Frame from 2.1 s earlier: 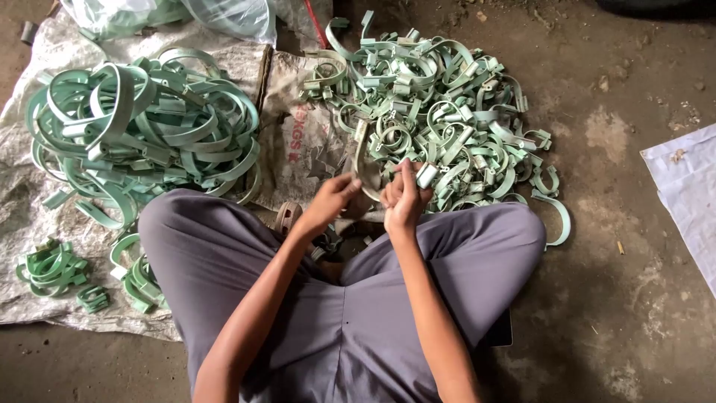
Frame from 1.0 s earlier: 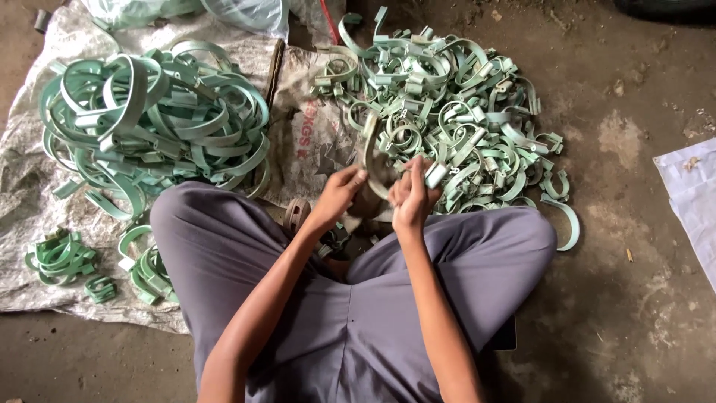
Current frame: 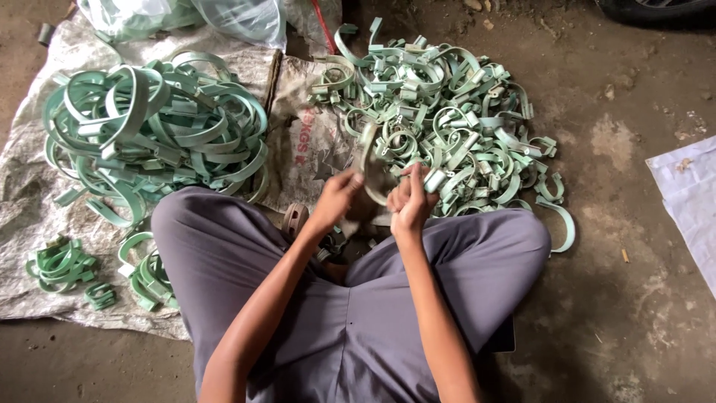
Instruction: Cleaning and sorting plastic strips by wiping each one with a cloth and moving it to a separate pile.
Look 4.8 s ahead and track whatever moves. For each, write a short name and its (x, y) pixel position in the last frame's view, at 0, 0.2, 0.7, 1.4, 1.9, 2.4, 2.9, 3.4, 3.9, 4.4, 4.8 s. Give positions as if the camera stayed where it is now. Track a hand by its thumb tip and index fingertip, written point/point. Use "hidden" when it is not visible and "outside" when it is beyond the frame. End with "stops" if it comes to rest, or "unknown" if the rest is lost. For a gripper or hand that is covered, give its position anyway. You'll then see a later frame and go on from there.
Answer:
curved pale green plastic strip: (378, 198) (379, 199) (378, 206) (377, 206) (372, 216) (369, 223) stops
dirty grey-brown wiping cloth: (368, 188) (365, 187) (362, 181) (349, 189) (339, 170) (336, 171) (335, 178) (336, 174) (329, 182) stops
left hand: (362, 178)/(368, 184) (362, 179)/(371, 183) (360, 171)/(367, 177) (347, 169)/(353, 160) (324, 161)/(336, 154) (340, 166)/(343, 166) (343, 168)/(340, 155) (337, 164)/(336, 152) (338, 172)/(324, 148) (333, 164)/(325, 147) (341, 171)/(328, 142)
right hand: (420, 164)/(405, 174) (420, 163)/(405, 172) (412, 171)/(399, 182) (413, 170)/(399, 181) (404, 171)/(393, 184) (402, 171)/(391, 185) (398, 174)/(388, 187) (395, 174)/(385, 189) (388, 176)/(381, 191) (387, 176)/(379, 191) (400, 173)/(391, 184)

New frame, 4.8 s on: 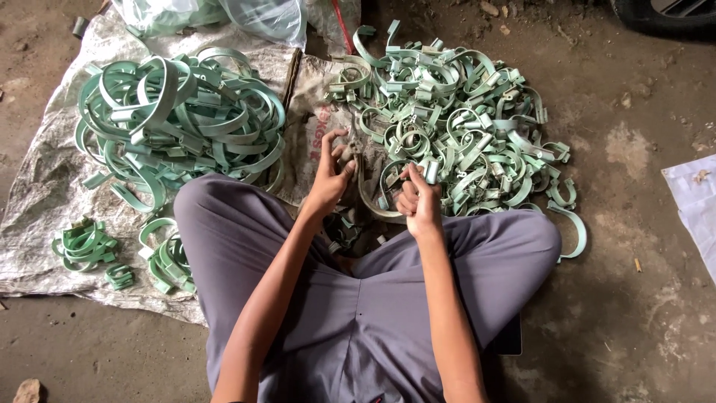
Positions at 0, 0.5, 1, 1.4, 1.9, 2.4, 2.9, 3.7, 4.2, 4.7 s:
curved pale green plastic strip: (383, 214) (383, 212) (382, 207) (382, 205) (380, 208) (383, 209) (384, 208) (419, 209) (401, 202) (390, 206)
left hand: (356, 161)/(345, 132) (355, 154)/(351, 141) (355, 155)/(350, 131) (353, 152)/(348, 137) (350, 154)/(348, 141) (357, 159)/(351, 137) (358, 158)/(350, 137) (345, 144)/(346, 125) (356, 154)/(357, 136) (366, 154)/(360, 128)
right hand: (413, 165)/(404, 176) (406, 166)/(400, 177) (408, 160)/(401, 173) (412, 158)/(402, 171) (406, 160)/(396, 173) (405, 164)/(398, 175) (406, 163)/(399, 174) (482, 169)/(464, 168) (445, 163)/(431, 165) (425, 164)/(410, 173)

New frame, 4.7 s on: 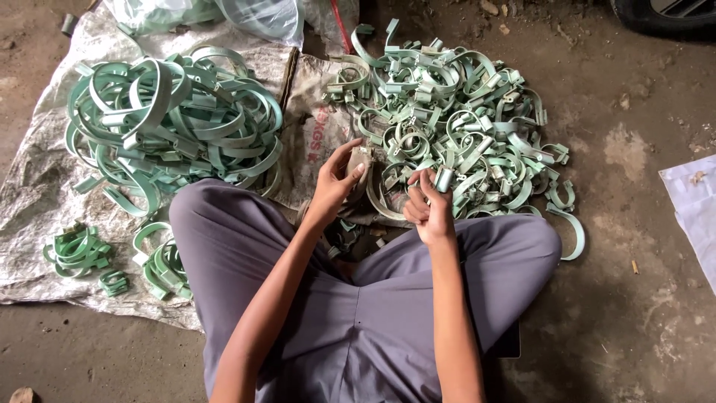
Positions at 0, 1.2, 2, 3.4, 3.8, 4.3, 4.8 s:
left hand: (366, 162)/(361, 135) (361, 161)/(354, 138) (364, 160)/(359, 137) (358, 157)/(359, 144) (365, 165)/(360, 139) (362, 157)/(355, 137) (349, 154)/(343, 130)

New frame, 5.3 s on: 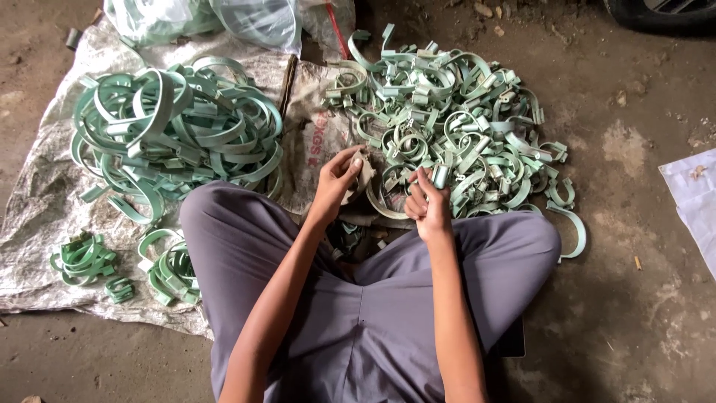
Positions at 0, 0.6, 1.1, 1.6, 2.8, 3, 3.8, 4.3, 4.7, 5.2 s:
curved pale green plastic strip: (392, 214) (388, 217) (390, 215) (393, 213) (410, 218) (408, 214) (410, 210) (410, 201) (419, 189) (410, 184)
dirty grey-brown wiping cloth: (360, 175) (357, 181) (356, 180) (349, 193) (349, 193) (349, 193) (349, 193) (349, 193) (373, 176) (371, 170)
left hand: (359, 160)/(362, 145) (360, 162)/(361, 167) (362, 166)/(359, 144) (324, 189)/(325, 156) (257, 187)/(254, 180) (233, 202)/(212, 191) (270, 176)/(270, 170) (356, 187)/(358, 176) (372, 171)/(380, 152) (370, 161)/(379, 136)
right hand: (423, 169)/(412, 179) (420, 170)/(410, 180) (424, 169)/(413, 178) (431, 167)/(419, 177) (457, 171)/(439, 182) (457, 168)/(440, 177) (454, 167)/(440, 174) (450, 167)/(441, 170) (446, 167)/(428, 160) (451, 172)/(432, 165)

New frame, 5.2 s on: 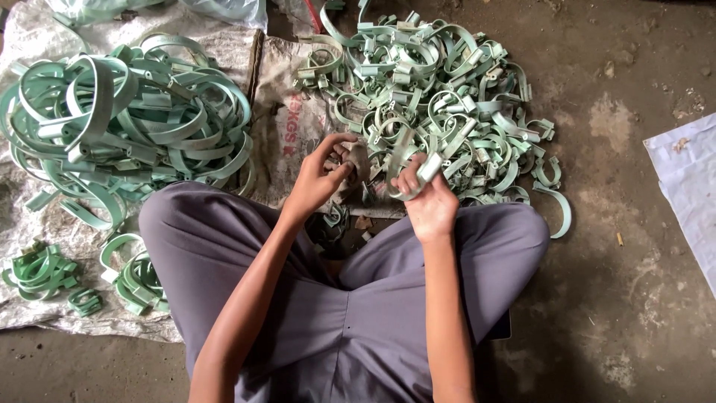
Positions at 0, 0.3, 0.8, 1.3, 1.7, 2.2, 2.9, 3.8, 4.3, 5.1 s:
curved pale green plastic strip: (394, 185) (392, 182) (374, 203) (412, 179) (418, 179) (431, 187) (378, 178) (384, 173) (377, 173) (383, 174)
dirty grey-brown wiping cloth: (350, 171) (330, 179) (337, 158) (350, 178) (367, 187) (372, 191) (346, 180) (350, 180) (350, 192) (352, 194)
left hand: (349, 164)/(357, 135) (312, 176)/(311, 155) (342, 176)/(345, 165) (325, 170)/(325, 151) (345, 185)/(340, 147) (349, 195)/(345, 185) (344, 187)/(340, 187) (335, 192)/(336, 193) (342, 189)/(341, 199) (343, 190)/(341, 198)
right hand: (438, 171)/(416, 162) (452, 192)/(415, 213) (350, 230)/(333, 233) (393, 207)/(372, 210) (438, 194)/(401, 201) (475, 169)/(467, 152) (365, 186)/(353, 164) (355, 192)/(356, 177) (362, 185)/(356, 174) (364, 184)/(360, 170)

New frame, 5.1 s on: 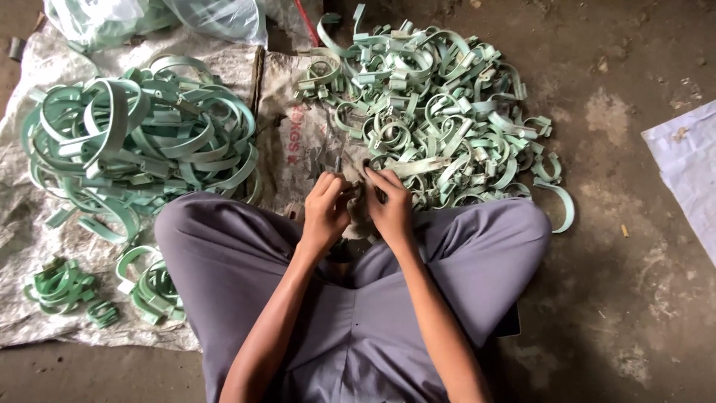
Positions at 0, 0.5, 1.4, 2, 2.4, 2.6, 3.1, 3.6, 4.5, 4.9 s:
curved pale green plastic strip: (386, 171) (391, 169) (387, 167) (413, 160) (405, 165) (392, 169) (373, 173) (372, 164) (371, 166) (358, 170)
dirty grey-brown wiping cloth: (357, 193) (361, 185) (376, 188) (396, 184) (394, 188) (385, 190) (361, 181) (368, 179) (365, 184) (351, 206)
left hand: (348, 188)/(347, 196) (346, 187)/(349, 195) (347, 180)/(343, 183) (365, 187)/(375, 161) (376, 204)/(380, 196) (377, 221)/(370, 215) (357, 205)/(351, 210) (346, 206)/(339, 210) (339, 204)/(338, 209) (339, 198)/(334, 204)
right hand: (368, 181)/(363, 168) (366, 179)/(359, 168) (391, 171)/(394, 159) (417, 161)/(424, 148) (412, 166)/(418, 152) (400, 173)/(403, 159) (368, 182)/(378, 166) (380, 176)/(380, 159) (381, 179)/(378, 159) (345, 196)/(348, 196)

